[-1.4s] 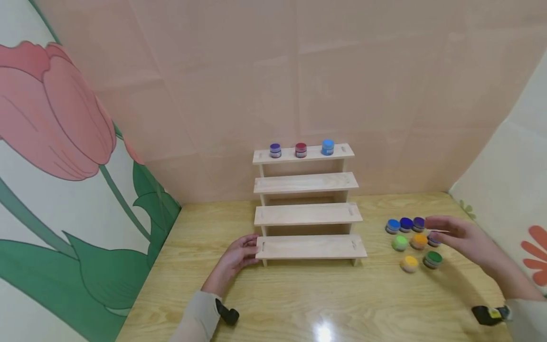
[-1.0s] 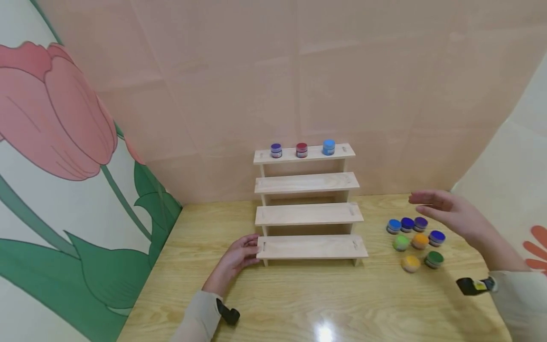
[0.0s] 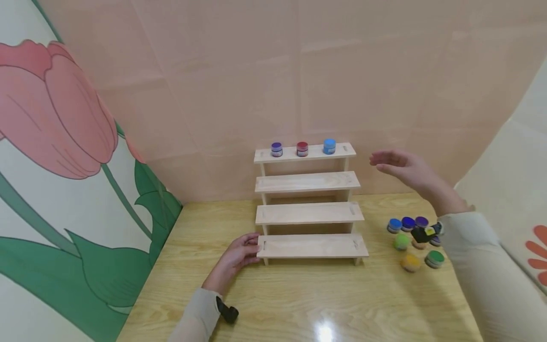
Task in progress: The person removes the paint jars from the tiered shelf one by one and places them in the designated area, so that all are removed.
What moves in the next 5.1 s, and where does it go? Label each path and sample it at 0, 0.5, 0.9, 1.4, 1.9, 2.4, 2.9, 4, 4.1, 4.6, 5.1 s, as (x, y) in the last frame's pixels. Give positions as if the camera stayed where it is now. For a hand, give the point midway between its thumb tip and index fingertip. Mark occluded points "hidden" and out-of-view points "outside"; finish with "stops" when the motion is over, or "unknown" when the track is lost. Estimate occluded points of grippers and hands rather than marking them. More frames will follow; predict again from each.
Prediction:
light blue paint jar: (329, 146) (329, 146) (329, 146) (329, 146) (329, 146) (329, 147) (330, 146) (357, 158) (361, 160) (384, 174) (407, 196)
right hand: (384, 162) (370, 150) (356, 144) (346, 142) (343, 141) (339, 143) (338, 144) (365, 156) (369, 158) (392, 171) (417, 194)

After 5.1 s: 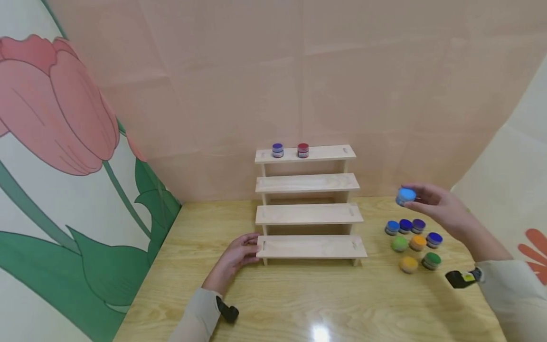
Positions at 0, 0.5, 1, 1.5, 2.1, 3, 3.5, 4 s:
light blue paint jar: (405, 198) (429, 214) (445, 228) (452, 239) (453, 249) (451, 256) stops
right hand: (415, 196) (440, 212) (455, 224) (461, 237) (461, 248) (459, 255) (457, 255) (460, 249)

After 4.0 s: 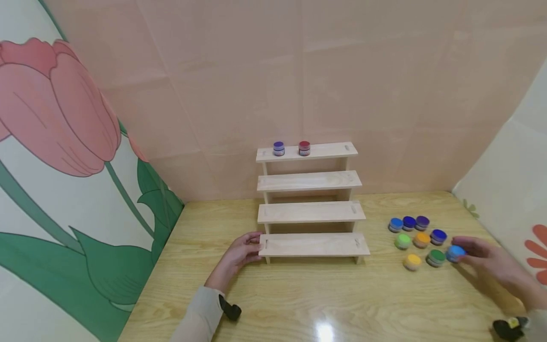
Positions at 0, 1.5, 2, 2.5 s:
right hand: (465, 246) (399, 166) (376, 153) (356, 144)

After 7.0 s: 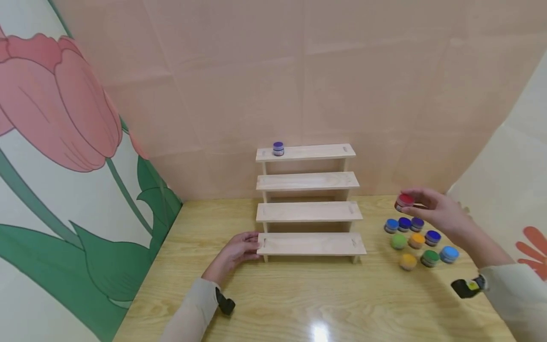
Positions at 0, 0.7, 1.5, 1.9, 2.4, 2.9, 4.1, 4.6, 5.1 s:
red paint jar: (404, 202) (420, 231) (431, 262) (423, 274) (421, 281) (421, 282) stops
right hand: (414, 203) (429, 230) (441, 263) (432, 273) (429, 278) (429, 280) (408, 228) (379, 197) (356, 177)

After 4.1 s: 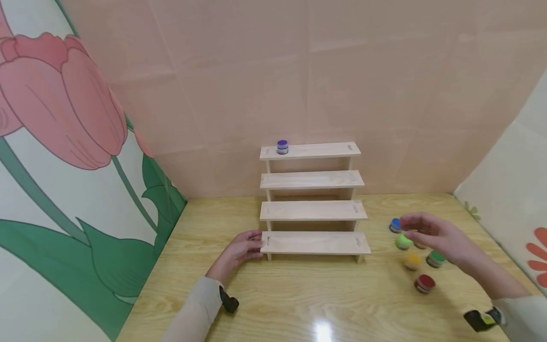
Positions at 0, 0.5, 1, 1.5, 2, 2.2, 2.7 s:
right hand: (414, 228) (385, 196) (361, 176) (342, 156) (322, 144) (313, 143) (302, 141)

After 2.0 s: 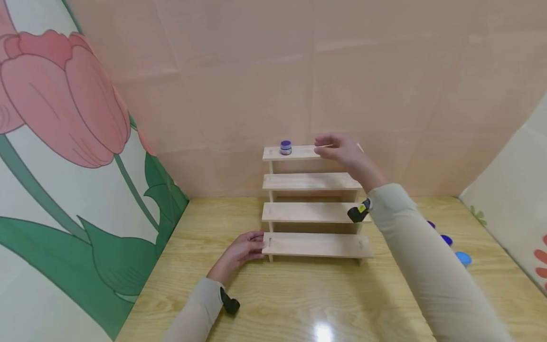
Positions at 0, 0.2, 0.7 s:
right hand: (326, 145) (317, 144) (306, 142)

